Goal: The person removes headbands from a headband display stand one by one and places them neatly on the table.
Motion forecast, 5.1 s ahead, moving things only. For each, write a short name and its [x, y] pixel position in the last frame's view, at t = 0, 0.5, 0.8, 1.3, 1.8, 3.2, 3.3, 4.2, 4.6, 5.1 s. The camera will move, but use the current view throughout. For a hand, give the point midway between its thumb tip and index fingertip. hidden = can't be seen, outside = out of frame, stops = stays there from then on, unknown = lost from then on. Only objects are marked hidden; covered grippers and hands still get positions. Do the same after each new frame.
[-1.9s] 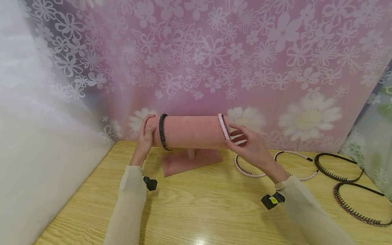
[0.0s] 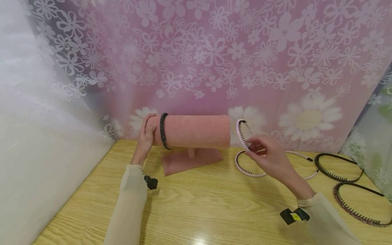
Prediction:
pink toothed headband: [244, 135] [258, 146] [265, 153] [275, 169] [282, 181] [303, 199] [304, 199] [311, 200] stops
right hand: [250, 148] [256, 159] [262, 166] [269, 182] [276, 196] [302, 215] [304, 215] [307, 207] [302, 191] [291, 171]

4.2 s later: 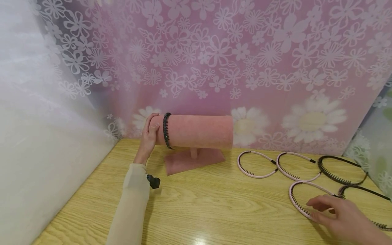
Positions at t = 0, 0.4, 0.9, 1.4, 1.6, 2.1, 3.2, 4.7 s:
right hand: [310, 209] [305, 192] [295, 173] [282, 159] [279, 155] [266, 146] [237, 133] [204, 123]

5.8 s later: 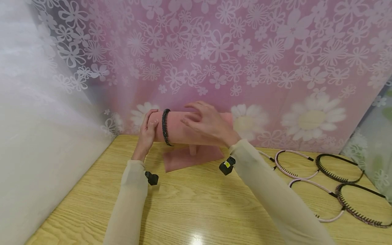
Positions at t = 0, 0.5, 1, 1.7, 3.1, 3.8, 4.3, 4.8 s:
right hand: [187, 113] [179, 113] [175, 113] [169, 117] [172, 120] stops

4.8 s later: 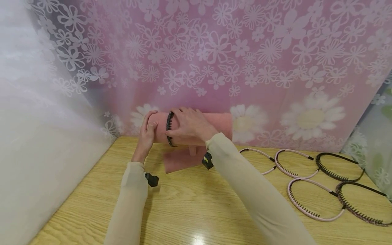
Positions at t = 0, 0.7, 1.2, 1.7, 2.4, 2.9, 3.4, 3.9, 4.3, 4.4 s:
black toothed headband: [170, 128] [173, 128] [177, 129] [183, 129] [187, 129] [190, 129] [193, 129] [195, 129] [199, 130] [200, 130]
right hand: [173, 122] [177, 122] [181, 121] [186, 121] [191, 120] [193, 122] [195, 122] [198, 122] [202, 121] [202, 121]

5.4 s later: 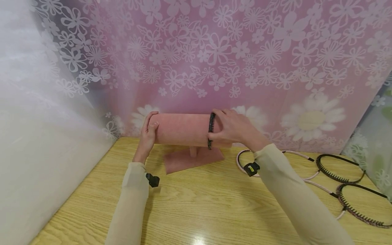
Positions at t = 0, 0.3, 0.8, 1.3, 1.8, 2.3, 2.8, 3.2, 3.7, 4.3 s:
black toothed headband: [211, 131] [215, 131] [218, 131] [222, 131] [228, 131] [230, 131] [233, 129] [241, 132] [252, 146] [258, 175]
right hand: [214, 124] [217, 124] [220, 124] [224, 124] [228, 123] [232, 125] [237, 130] [245, 135] [255, 156] [253, 190]

